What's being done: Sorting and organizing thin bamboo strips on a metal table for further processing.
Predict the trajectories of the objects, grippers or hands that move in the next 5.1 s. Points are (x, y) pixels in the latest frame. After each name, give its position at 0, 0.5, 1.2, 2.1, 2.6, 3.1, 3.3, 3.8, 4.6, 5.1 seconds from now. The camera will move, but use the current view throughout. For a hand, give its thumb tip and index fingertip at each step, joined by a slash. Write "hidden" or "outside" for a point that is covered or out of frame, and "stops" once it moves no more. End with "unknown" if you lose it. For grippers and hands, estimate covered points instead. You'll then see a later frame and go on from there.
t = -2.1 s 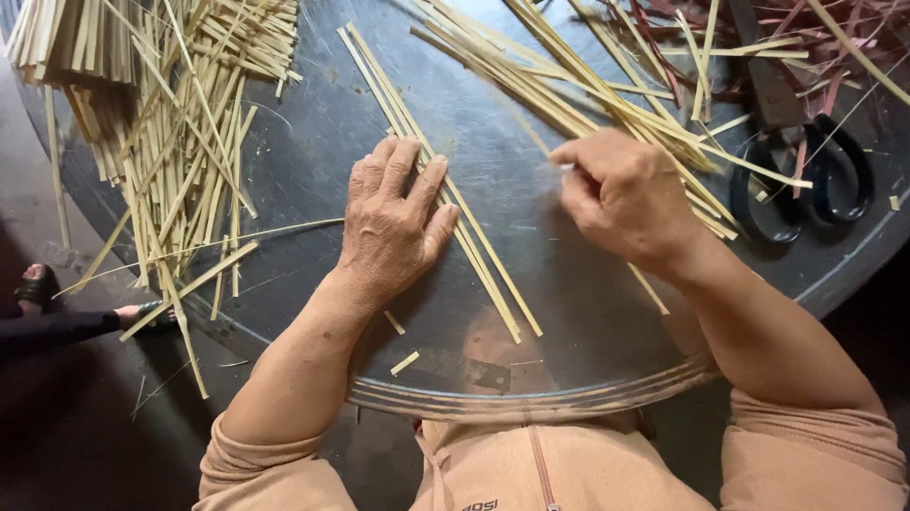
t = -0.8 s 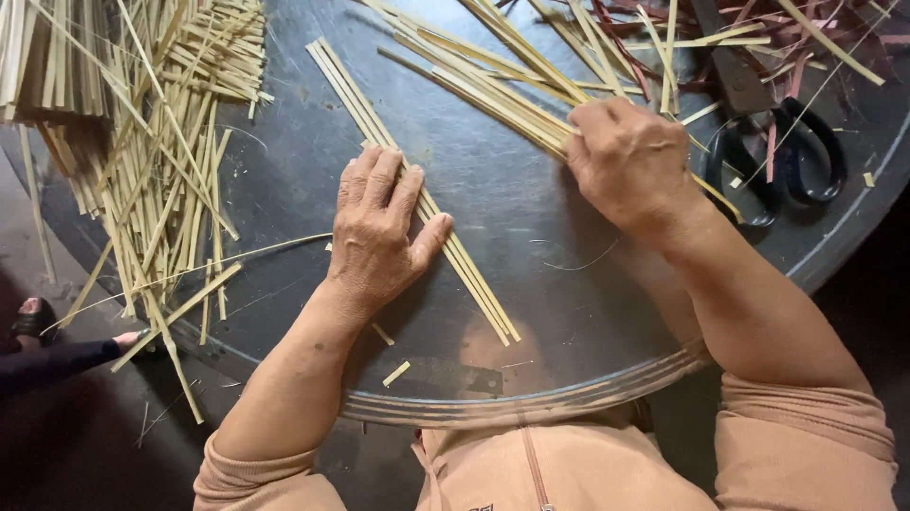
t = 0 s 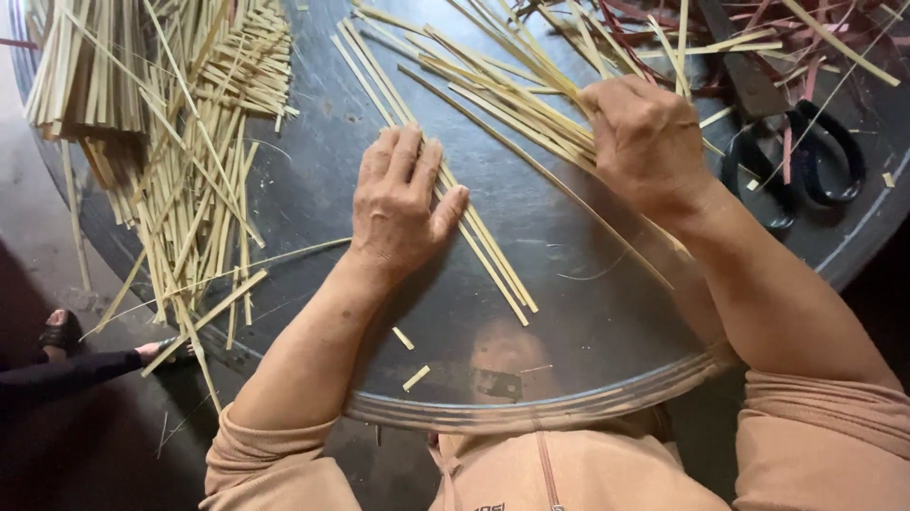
thin bamboo strip: (537, 175) (511, 148) (484, 175) (487, 214) (487, 216) (505, 174) (477, 207) (490, 200) (492, 204) (496, 184)
left hand: (465, 190)/(438, 141) (466, 191)/(436, 154) (465, 198)/(437, 160) (431, 177)/(430, 162) (433, 170)/(419, 165) (429, 172)/(417, 174) (431, 171)/(421, 172) (435, 176)/(427, 172) stops
right hand: (605, 105)/(591, 108) (516, 151)/(509, 139) (482, 172)/(468, 166) (494, 231)/(468, 215) (499, 237)/(471, 215) (516, 201)/(483, 192) (498, 220)/(457, 218) (496, 208)/(452, 200) (500, 218)/(453, 207) (517, 199)/(465, 174)

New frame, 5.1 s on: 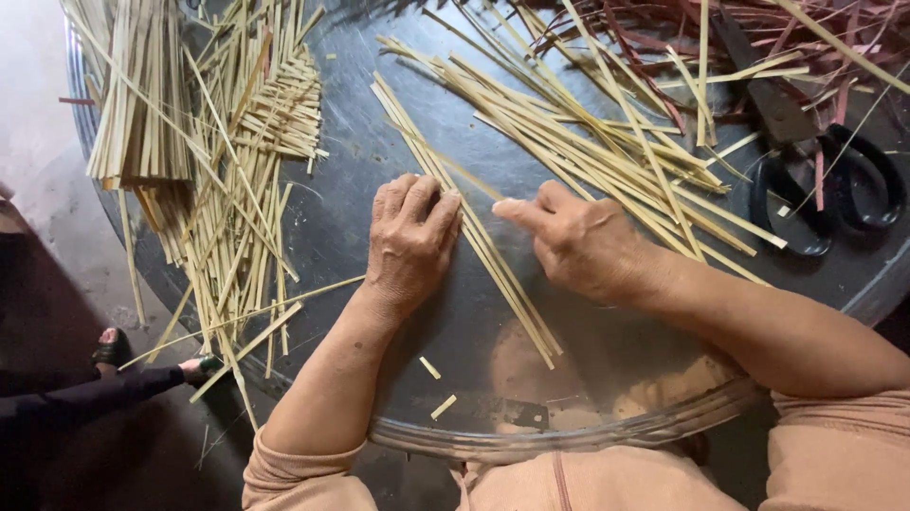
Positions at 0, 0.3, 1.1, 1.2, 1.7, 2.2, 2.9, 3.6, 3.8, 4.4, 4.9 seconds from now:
thin bamboo strip: (522, 213) (540, 214) (529, 208) (530, 208) (531, 206) (523, 204) (528, 149) (507, 199) (509, 200) (495, 214) (477, 213)
left hand: (459, 209)/(456, 198) (462, 206)/(462, 193) (468, 204)/(471, 188) (469, 204)/(469, 191) (468, 204)/(470, 194) (467, 202)/(468, 197) (464, 204)/(460, 195) (484, 220)/(459, 204) stops
right hand: (543, 228)/(490, 206) (540, 212)/(509, 198) (506, 231)/(493, 224) (499, 242)/(493, 236) (503, 252)/(495, 245) (536, 222)/(544, 213) (555, 166)/(539, 159) (509, 199)/(489, 184) (507, 212)/(493, 195) (494, 222)/(482, 206) (504, 231)/(493, 211)

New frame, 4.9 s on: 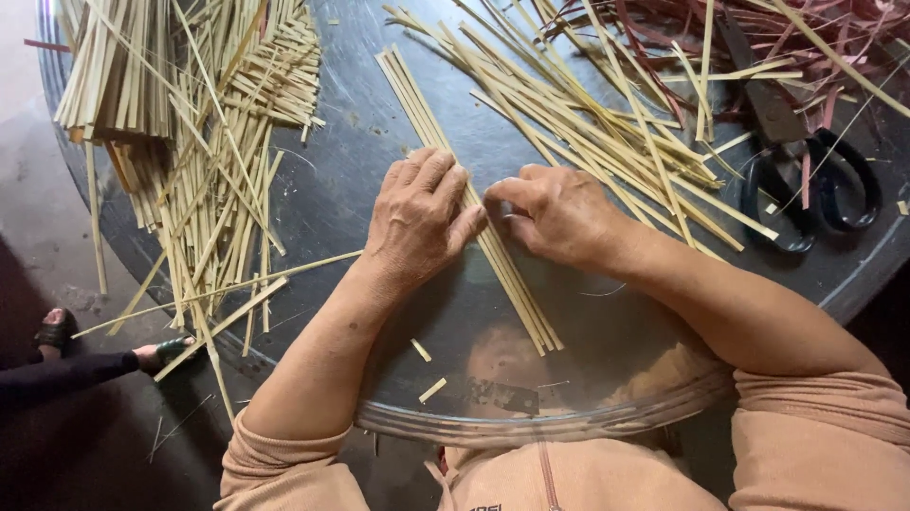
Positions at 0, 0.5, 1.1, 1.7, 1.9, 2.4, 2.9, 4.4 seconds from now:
thin bamboo strip: (569, 189) (574, 185) (581, 167) (548, 154) (545, 160) (557, 158) (559, 145) hidden
left hand: (480, 205)/(465, 174) (486, 206)/(465, 175) (483, 207)/(464, 172) (485, 205)/(466, 171) (487, 206)/(468, 171) (484, 204)/(470, 168) (483, 204)/(468, 171) (501, 217)/(470, 169)
right hand: (504, 218)/(493, 198) (555, 182)/(569, 168) (567, 157)/(581, 162) (554, 166)/(563, 170) (548, 168)/(561, 167) (552, 155)/(559, 154) (555, 149)/(554, 142) (572, 130)/(552, 127)

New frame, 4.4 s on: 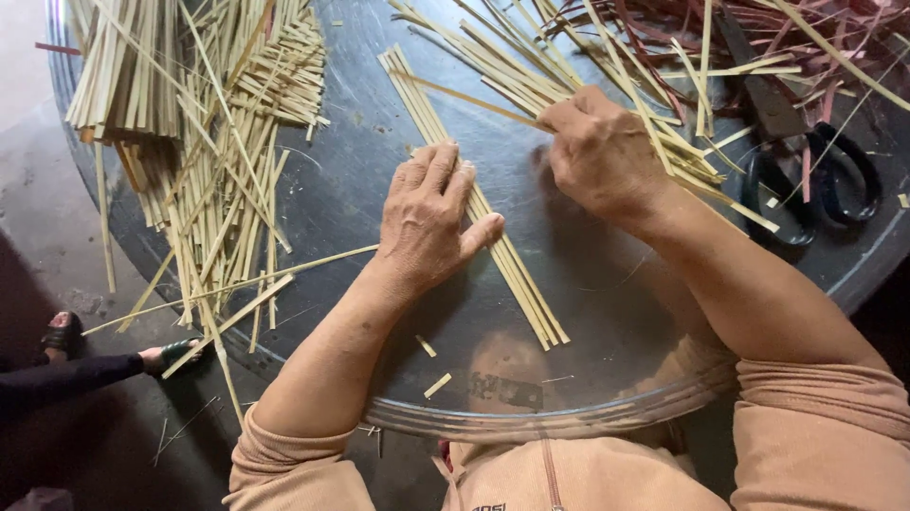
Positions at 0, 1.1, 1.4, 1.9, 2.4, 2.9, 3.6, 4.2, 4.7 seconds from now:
thin bamboo strip: hidden (567, 72) (536, 85) (499, 94) (496, 106) (541, 92) (555, 91) (558, 88) (560, 84)
left hand: (499, 219)/(468, 172) (498, 212)/(470, 183) (493, 213)/(465, 189) (496, 215)/(473, 185) (498, 216)/(477, 183) (501, 210)/(478, 180) (513, 215)/(494, 176) (512, 211)/(500, 182) (512, 213)/(503, 178)
right hand: (568, 132)/(549, 130) (589, 77)/(566, 70) (533, 68)/(512, 72) (490, 87)/(470, 88) (496, 95)/(473, 98) (560, 88)/(526, 91) (548, 92)/(526, 95) (562, 87)/(536, 93) (566, 83)/(537, 89)

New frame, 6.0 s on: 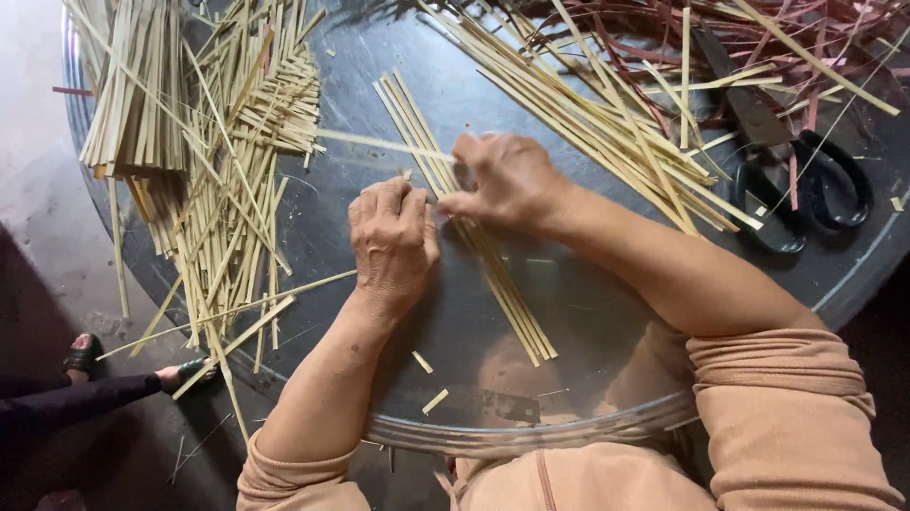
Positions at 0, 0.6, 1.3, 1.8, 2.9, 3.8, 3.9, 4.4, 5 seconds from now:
small bunch of bamboo strips: (465, 217) (481, 163) (465, 175) (461, 181) (458, 176) (461, 172) (457, 171) (454, 176) (443, 175)
thin bamboo strip: (469, 160) (471, 163) (460, 145) (466, 147) (467, 124) (469, 130) (467, 129) (469, 138) (458, 140)
left hand: (428, 206)/(421, 198) (418, 207)/(420, 201) (466, 171)/(463, 149) (467, 179)/(456, 154) (461, 177)/(453, 173) (457, 175)/(454, 150) (462, 175)/(452, 148) (458, 178)/(453, 170) (443, 168)/(440, 164)
right hand: (445, 201)/(462, 164) (478, 170)/(487, 160) (467, 165)/(457, 156) (467, 169)/(455, 160) (474, 158)/(468, 145) (465, 154)/(472, 155) (459, 146)/(471, 148) (437, 156)/(459, 138) (439, 149)/(456, 149)

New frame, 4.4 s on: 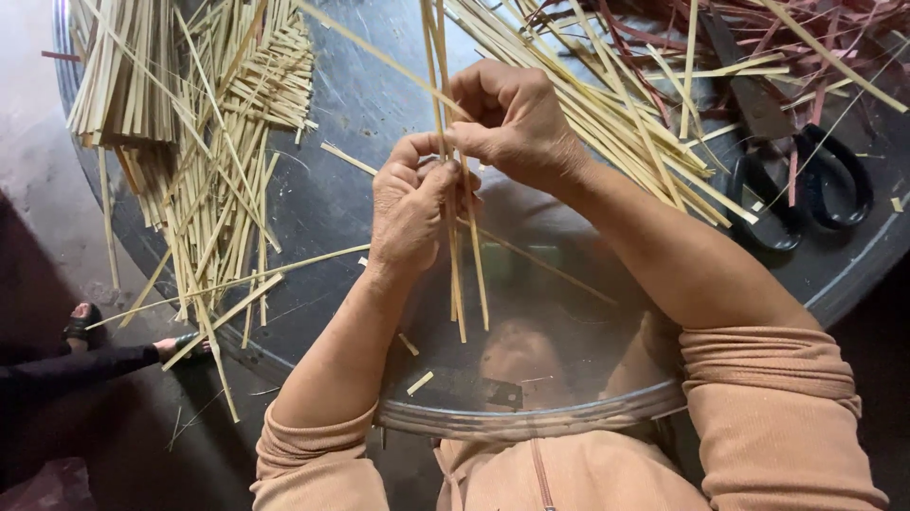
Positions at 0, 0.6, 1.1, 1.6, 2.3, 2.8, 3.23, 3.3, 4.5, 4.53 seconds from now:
small bunch of bamboo strips: (451, 156) (439, 155) (434, 157) (420, 153) (418, 151) (414, 155) (413, 149) (412, 149) (335, 154) (335, 156)
thin bamboo strip: (466, 116) (455, 118) (433, 117) (421, 140) (422, 148) hidden hidden hidden hidden hidden
thin bamboo strip: (468, 223) (468, 223) (468, 223) (468, 223) (468, 223) (468, 223) (468, 223) (468, 223) (466, 192) (468, 193)
left hand: (454, 158)/(450, 149) (439, 147)/(437, 143) (435, 145)/(427, 140) (429, 149)/(414, 125) (419, 146)/(409, 128) (422, 146)/(405, 130) (418, 141)/(405, 133) (417, 141)/(405, 133) (320, 121)/(322, 128) (320, 121)/(323, 129)
right hand: (433, 133)/(456, 116) (435, 127)/(453, 127) (432, 125)/(438, 132) (436, 137)/(430, 145) (433, 146)/(427, 155) (435, 139)/(437, 151) (437, 152)/(433, 161) (431, 153)/(431, 161) (460, 194)/(462, 179) (465, 194)/(466, 179)

